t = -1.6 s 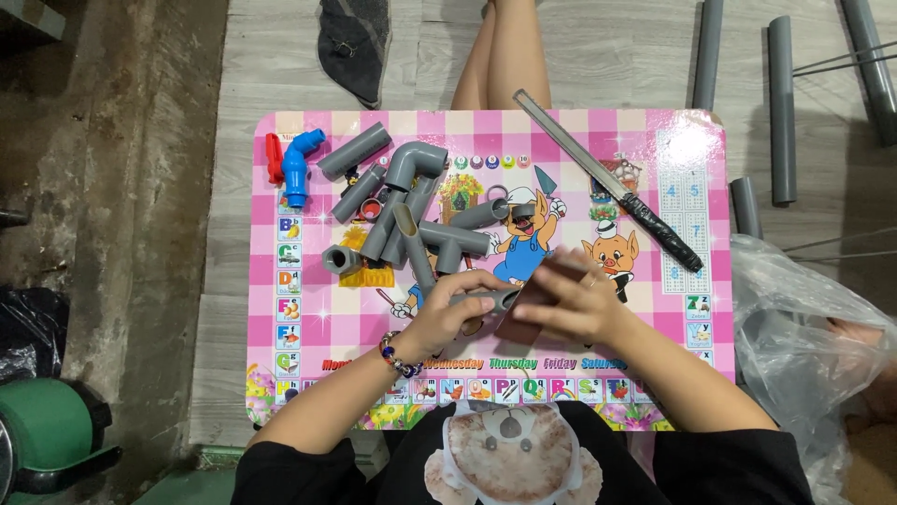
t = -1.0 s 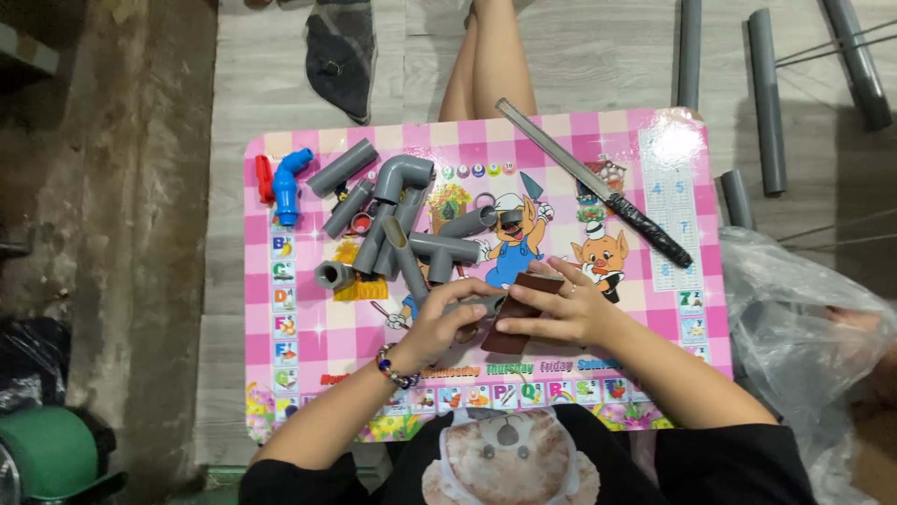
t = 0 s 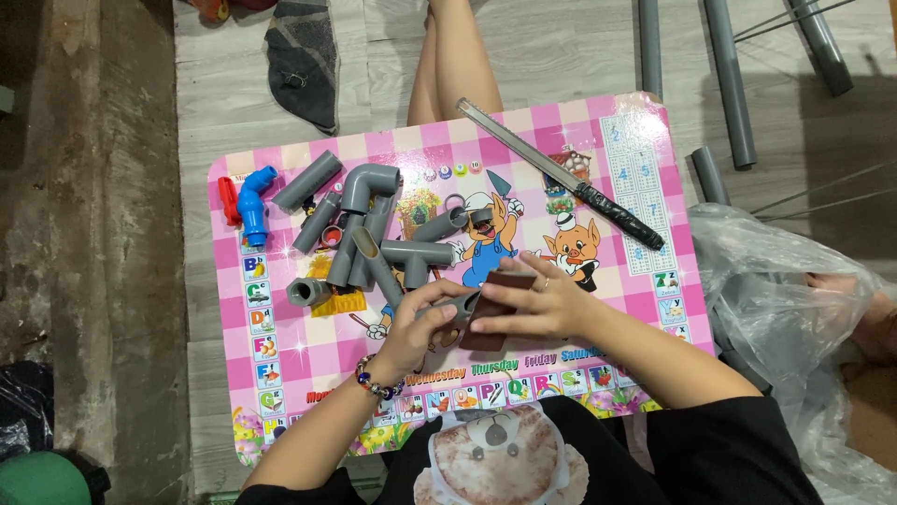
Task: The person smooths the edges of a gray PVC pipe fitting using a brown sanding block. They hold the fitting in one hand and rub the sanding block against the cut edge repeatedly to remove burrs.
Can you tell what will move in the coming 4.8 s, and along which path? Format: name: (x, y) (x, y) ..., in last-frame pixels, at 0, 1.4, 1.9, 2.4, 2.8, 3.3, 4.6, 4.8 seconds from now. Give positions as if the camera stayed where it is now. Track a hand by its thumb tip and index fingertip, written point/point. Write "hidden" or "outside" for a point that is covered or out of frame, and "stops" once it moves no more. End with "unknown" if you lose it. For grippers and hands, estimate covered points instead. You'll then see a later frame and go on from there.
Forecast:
short gray angle-cut PVC pipe: (451, 310) (455, 308) (454, 316) (457, 310) (457, 312) (457, 303) (433, 298) (460, 322)
brown sanding block: (496, 310) (499, 307) (490, 323) (497, 308) (495, 312) (525, 269) (509, 253) (515, 248)
left hand: (452, 308)/(471, 295) (450, 305)/(471, 292) (456, 301)/(479, 300) (450, 296)/(473, 295) (450, 291)/(473, 291) (437, 288)/(467, 286) (441, 317)/(402, 250) (469, 345)/(435, 269)
right hand: (491, 319)/(472, 329) (492, 324)/(474, 329) (484, 353)/(461, 355) (492, 316)/(473, 325) (488, 334)/(469, 336) (509, 303)/(500, 281) (495, 279)/(483, 259) (507, 277)/(492, 249)

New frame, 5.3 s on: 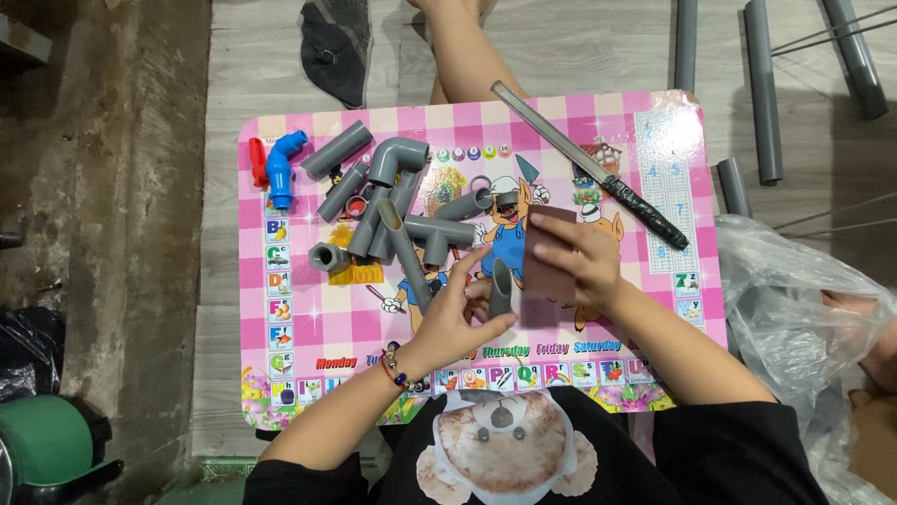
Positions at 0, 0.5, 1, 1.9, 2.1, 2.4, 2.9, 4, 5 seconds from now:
short gray angle-cut PVC pipe: (499, 292) (482, 313) (482, 302) hidden hidden hidden hidden (478, 271) (494, 291)
brown sanding block: (549, 254) (520, 297) (526, 290) (528, 282) (518, 298) (520, 302) (528, 286) (549, 238) (555, 280)
left hand: (507, 318)/(484, 250) (511, 323)/(499, 288) (507, 318)/(496, 283) (514, 316)/(493, 276) (514, 321)/(494, 277) (519, 329)/(499, 283) (516, 318)/(505, 283) (495, 284)/(459, 224) (513, 299)/(505, 249)
right hand: (543, 285)/(528, 251) (523, 330)/(494, 314) (532, 316)/(503, 302) (539, 314)/(511, 300) (527, 330)/(504, 321) (514, 340)/(500, 332) (511, 330)/(500, 319) (555, 243)/(558, 222) (551, 263)/(550, 253)

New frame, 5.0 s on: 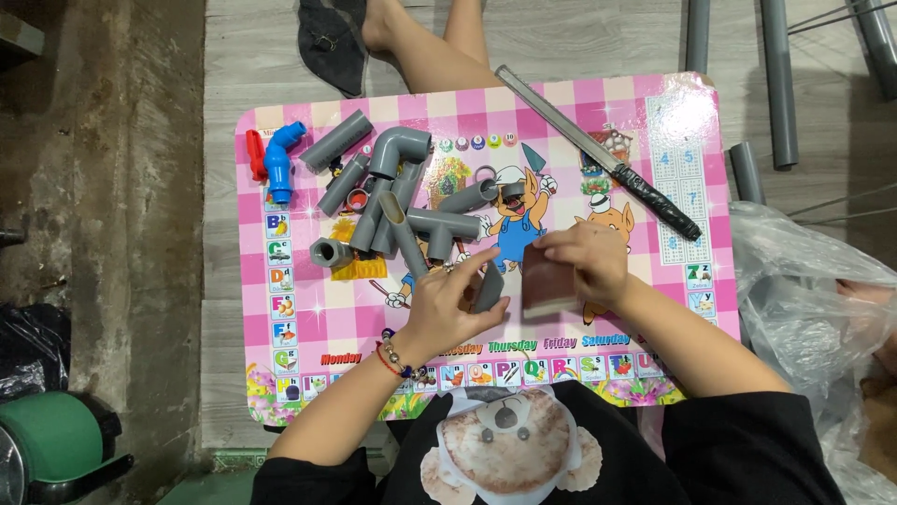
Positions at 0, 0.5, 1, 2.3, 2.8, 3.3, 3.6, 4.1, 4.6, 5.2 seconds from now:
short gray angle-cut PVC pipe: (486, 290) (507, 291) (500, 288) (501, 272) stops
brown sanding block: (549, 278) (525, 306) (533, 281) (528, 282) (541, 260) (525, 288) (524, 284) (531, 264) (525, 275) (532, 275)
left hand: (507, 298)/(497, 247) (494, 290)/(525, 272) (490, 285)/(521, 272) (490, 283)/(493, 265) (488, 281)/(494, 274) stops
right hand: (545, 260)/(543, 250) (537, 291)/(524, 283) (546, 275)/(536, 255) (543, 284)/(534, 265) (554, 248)/(553, 224) (534, 271)/(535, 253) (537, 272)/(537, 250) (541, 246)/(544, 228) (533, 265)/(541, 237) (543, 260)/(548, 239)

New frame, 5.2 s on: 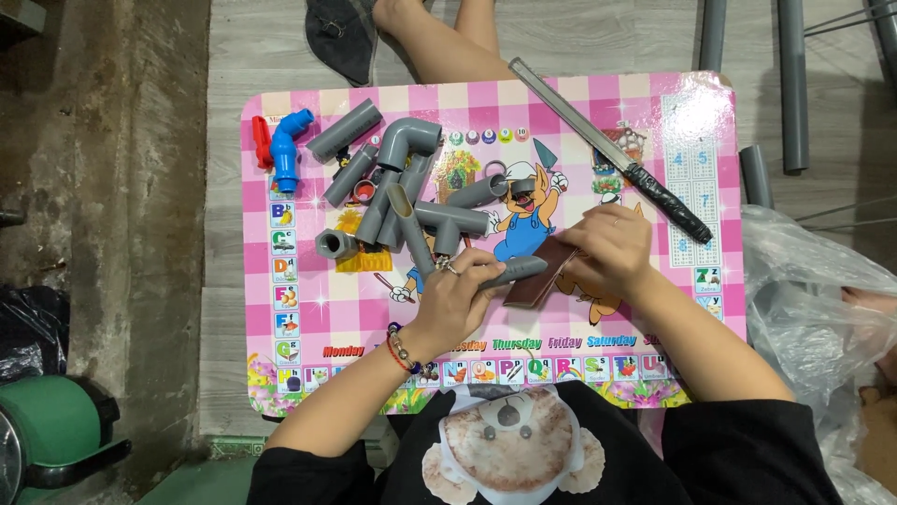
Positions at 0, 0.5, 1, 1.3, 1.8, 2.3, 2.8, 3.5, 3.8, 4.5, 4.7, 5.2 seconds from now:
short gray angle-cut PVC pipe: (510, 272) (509, 276) (510, 274) (507, 275) (503, 274) (509, 276) (497, 267) (491, 279) (484, 267) (524, 287) (526, 289) (519, 276)
brown sanding block: (541, 272) (539, 278) (543, 273) (539, 276) (544, 265) (522, 291) (528, 268) (603, 174) (560, 214) (567, 275) (539, 306) (551, 278)
left hand: (495, 280)/(503, 270) (503, 285)/(499, 275) (505, 287)/(502, 268) (506, 287)/(499, 267) (501, 284)/(497, 266) (497, 287)/(504, 266) (483, 277)/(494, 266) (478, 276)/(486, 268) (492, 281)/(487, 259) (506, 295)/(533, 262) (510, 299)/(534, 266) (505, 291)/(525, 253)
right hand: (553, 257)/(559, 236) (559, 242)/(555, 239) (557, 243)/(557, 230) (552, 254)/(553, 238) (557, 242)/(559, 226) (538, 280)/(541, 260) (551, 256)/(553, 243) (595, 223)/(588, 225) (570, 232)/(573, 236) (582, 249)/(565, 232) (558, 282)/(537, 256) (571, 261)/(562, 237)

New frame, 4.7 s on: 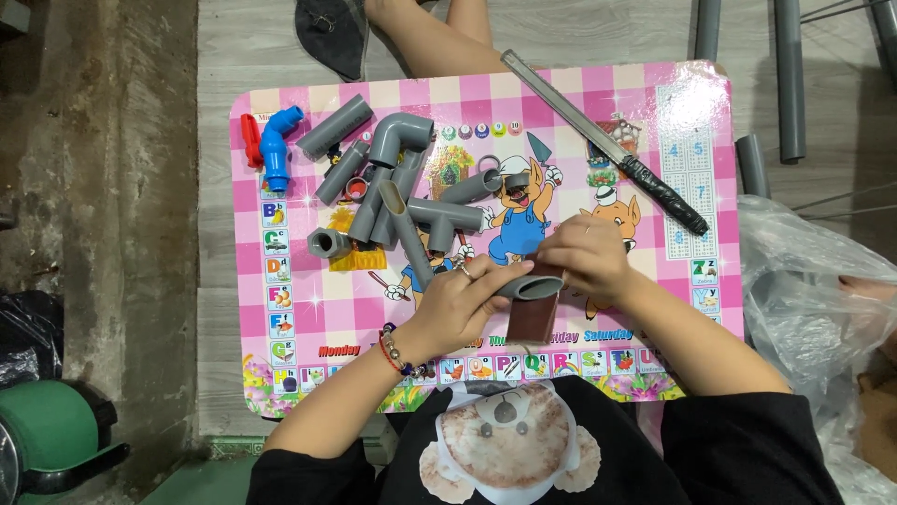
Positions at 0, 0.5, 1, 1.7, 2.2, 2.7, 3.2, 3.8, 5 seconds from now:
short gray angle-cut PVC pipe: (521, 288) (515, 275) (515, 274) (511, 273) (513, 274) (506, 268) (511, 269) (506, 264) (456, 236)
brown sanding block: (535, 304) (547, 276) (547, 292) (541, 276) (526, 292) (538, 274) (516, 297) (518, 285) (559, 198)
left hand: (506, 298)/(529, 264) (501, 289)/(520, 251) (502, 289)/(523, 250) (496, 283)/(516, 250) (498, 281)/(520, 255) (494, 275)/(512, 251) (498, 278)/(519, 253) (491, 273)/(510, 245) (429, 228)/(460, 195)
right hand: (554, 280)/(532, 254) (567, 258)/(558, 234) (554, 283)/(552, 259) (565, 263)/(558, 237) (543, 273)/(546, 253) (556, 244)/(557, 230) (543, 262)/(544, 260) (545, 258)/(551, 261) (574, 221)/(584, 221)

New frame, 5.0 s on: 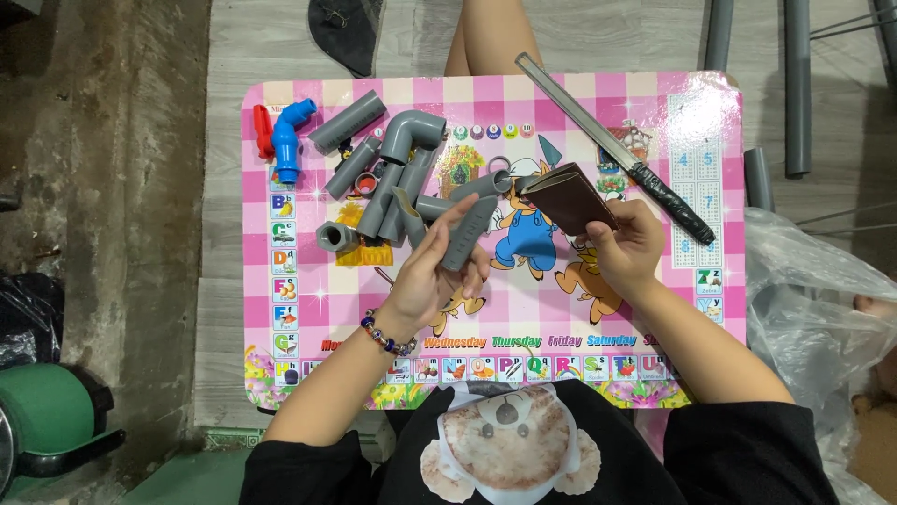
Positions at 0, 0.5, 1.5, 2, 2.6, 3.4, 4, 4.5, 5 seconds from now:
short gray angle-cut PVC pipe: (467, 233) (503, 252) (494, 268) (484, 269) (483, 274) (481, 268) (477, 275) (475, 271) (483, 246)
brown sanding block: (570, 201) (661, 167) (551, 210) (547, 212) (544, 215) (543, 215) (542, 216) (541, 216) (546, 202)
left hand: (441, 224)/(473, 193) (495, 277)/(509, 190) (489, 271)/(524, 238) (469, 222)/(495, 269) (473, 231)/(487, 274) (455, 230)/(481, 263) (465, 244)/(481, 275) (476, 235)/(478, 271) (464, 217)/(511, 216)
right hand: (585, 223)/(594, 225) (694, 187)/(674, 197) (585, 203)/(568, 216) (581, 208)/(575, 218) (578, 209)/(574, 220) stops

